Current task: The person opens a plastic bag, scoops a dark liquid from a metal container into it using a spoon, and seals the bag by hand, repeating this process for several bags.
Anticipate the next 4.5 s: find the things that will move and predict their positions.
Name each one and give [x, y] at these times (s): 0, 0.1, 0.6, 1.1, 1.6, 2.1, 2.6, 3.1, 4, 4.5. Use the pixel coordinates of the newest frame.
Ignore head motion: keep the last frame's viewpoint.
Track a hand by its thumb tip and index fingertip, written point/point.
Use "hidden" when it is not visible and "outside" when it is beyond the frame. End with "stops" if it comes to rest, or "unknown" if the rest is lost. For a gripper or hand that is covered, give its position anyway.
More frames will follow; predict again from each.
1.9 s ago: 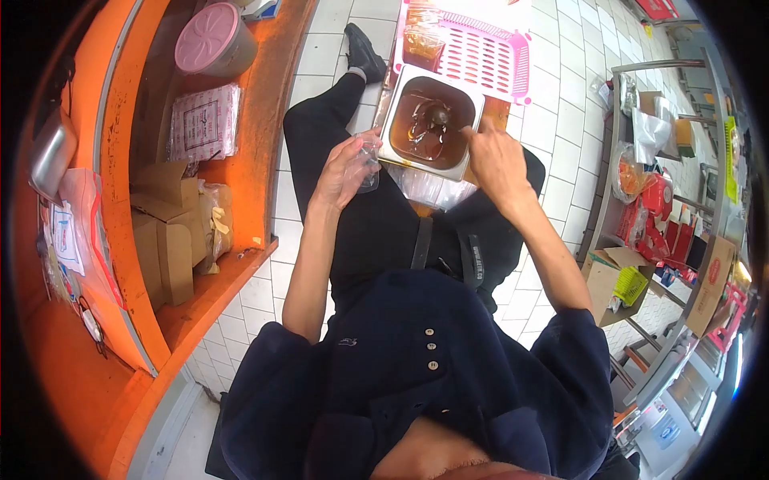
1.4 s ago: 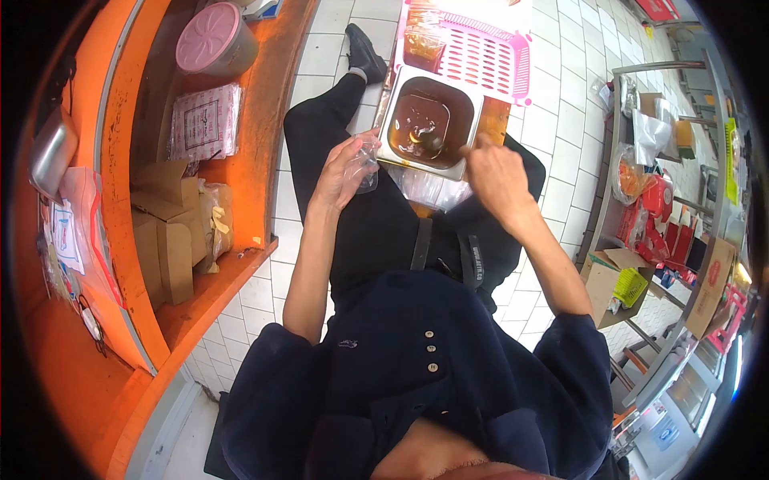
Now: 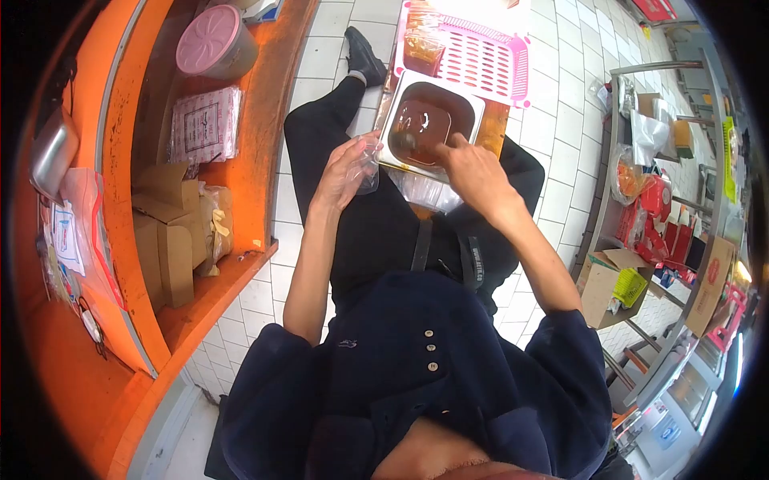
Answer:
square metal container: [430, 126] [431, 128] [431, 127] [431, 127] [431, 128] [442, 133] [450, 141] [455, 146] [435, 131] [435, 131]
small metal ladle: [427, 148] [442, 153] [438, 138] [454, 125] [441, 149] [472, 135] [463, 154] [459, 168] [467, 150] [478, 132]
small clear plastic bag: [365, 168] [367, 170] [367, 169] [368, 169] [367, 168] [378, 167] [393, 172] [404, 175] [367, 141] [381, 115]
left hand: [363, 141]/[379, 132] [362, 141]/[379, 133] [362, 141]/[381, 143] [366, 141]/[382, 132] [362, 143]/[380, 145] [399, 137]/[406, 136] [414, 146]/[417, 146] [424, 157]/[424, 155] [380, 138]/[366, 116] [404, 129]/[385, 92]
right hand: [456, 161]/[445, 153] [471, 160]/[460, 149] [471, 152]/[461, 145] [482, 142]/[475, 136] [473, 160]/[462, 152] [502, 154]/[494, 142] [488, 172]/[486, 165] [489, 175]/[481, 173] [496, 169]/[489, 169] [511, 155]/[502, 153]

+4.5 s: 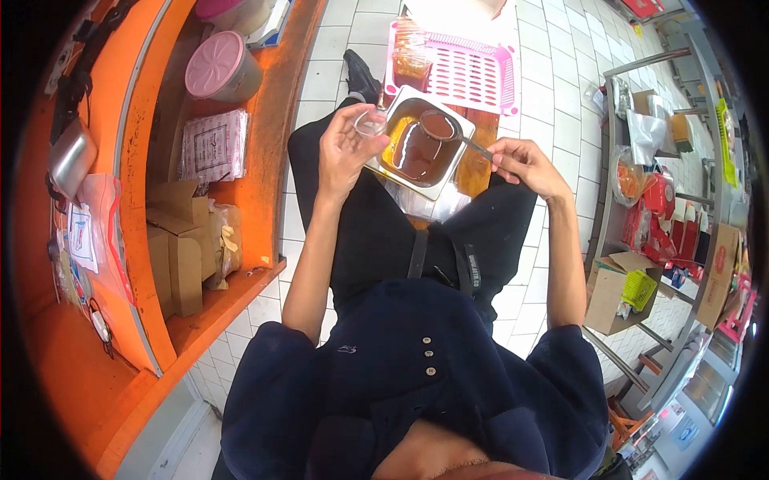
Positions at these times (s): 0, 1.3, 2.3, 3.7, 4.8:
small metal ladle: [463, 139] [463, 142] [463, 150] hidden [427, 124]
small clear plastic bag: [368, 128] hidden [419, 143] [402, 138] [417, 150]
right hand: [495, 158]/[487, 157] [504, 157]/[490, 154] [505, 164]/[493, 153] [427, 145]/[430, 133] [438, 149]/[442, 142]

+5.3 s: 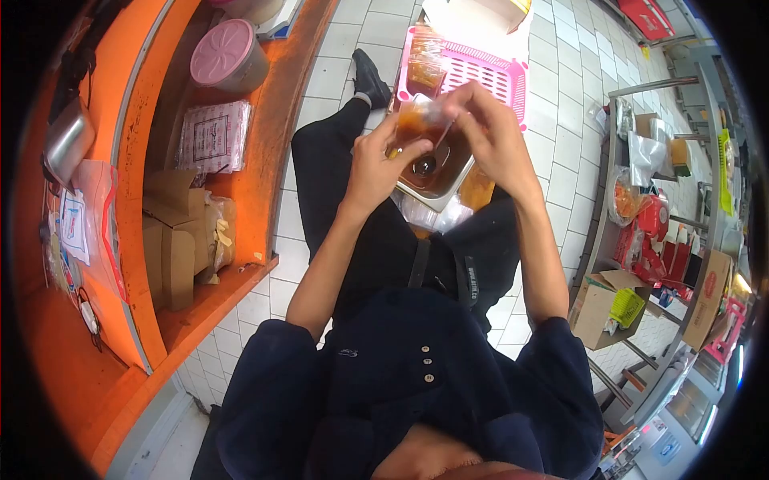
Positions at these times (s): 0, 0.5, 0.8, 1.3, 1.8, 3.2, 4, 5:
small metal ladle: [433, 151] [433, 151] [433, 151] [433, 151] [433, 151] [433, 151] [433, 151] [449, 171]
small clear plastic bag: [422, 121] [426, 68] [426, 75] stops
small clear plastic bag: hidden hidden hidden [452, 212] [463, 219] [462, 210] [454, 228] [360, 182]
left hand: [429, 141]/[422, 115] [352, 148]/[355, 143] [344, 153]/[350, 158] [369, 162]/[373, 178] [462, 224]/[460, 213] [445, 231]/[433, 230] [456, 273]/[461, 225] [351, 160]/[370, 157]
right hand: [451, 111]/[450, 108] [434, 58]/[433, 55] [490, 76]/[496, 76] [467, 214]/[467, 205] [468, 221]/[469, 216] [468, 226]/[476, 231] [453, 258]/[457, 236] [475, 170]/[469, 169]

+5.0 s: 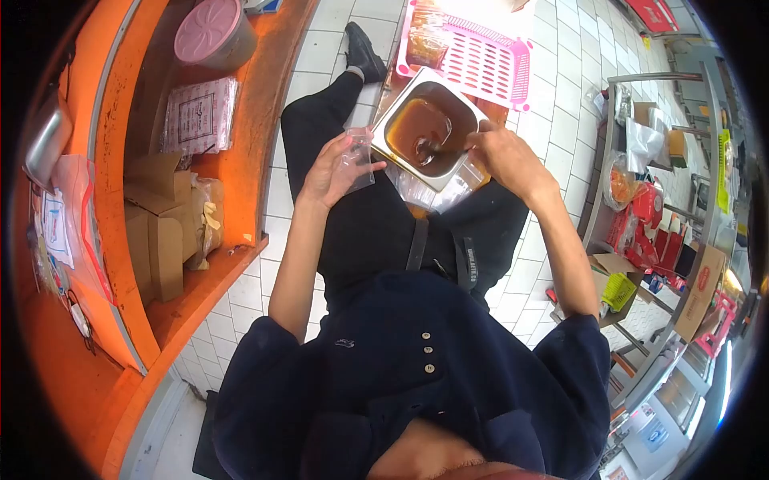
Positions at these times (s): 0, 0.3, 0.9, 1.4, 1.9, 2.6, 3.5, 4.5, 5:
square metal container: [428, 128] [426, 125] [429, 124] [431, 125] [433, 127] [437, 129] [445, 128] stops
small metal ladle: [451, 149] [440, 149] [445, 144] [439, 136] [451, 131] [461, 137] [456, 154] [463, 136] [465, 138]
small clear plastic bag: [357, 160] [357, 158] [361, 163] [363, 154] [364, 155] [369, 153] [381, 156] stops
left hand: [348, 136]/[368, 133] [343, 134]/[364, 130] [353, 134]/[377, 137] [368, 126]/[386, 125] [371, 125]/[390, 124] [381, 123]/[394, 123] [393, 128]/[405, 126] [396, 132]/[408, 130] [398, 133]/[409, 131]
right hand: [480, 150]/[473, 148] [473, 157]/[465, 154] [479, 159]/[464, 150] [475, 156]/[461, 146] [482, 153]/[469, 142] [491, 157]/[474, 146] [485, 165]/[472, 153] [482, 156]/[483, 159] [482, 158]/[481, 160]

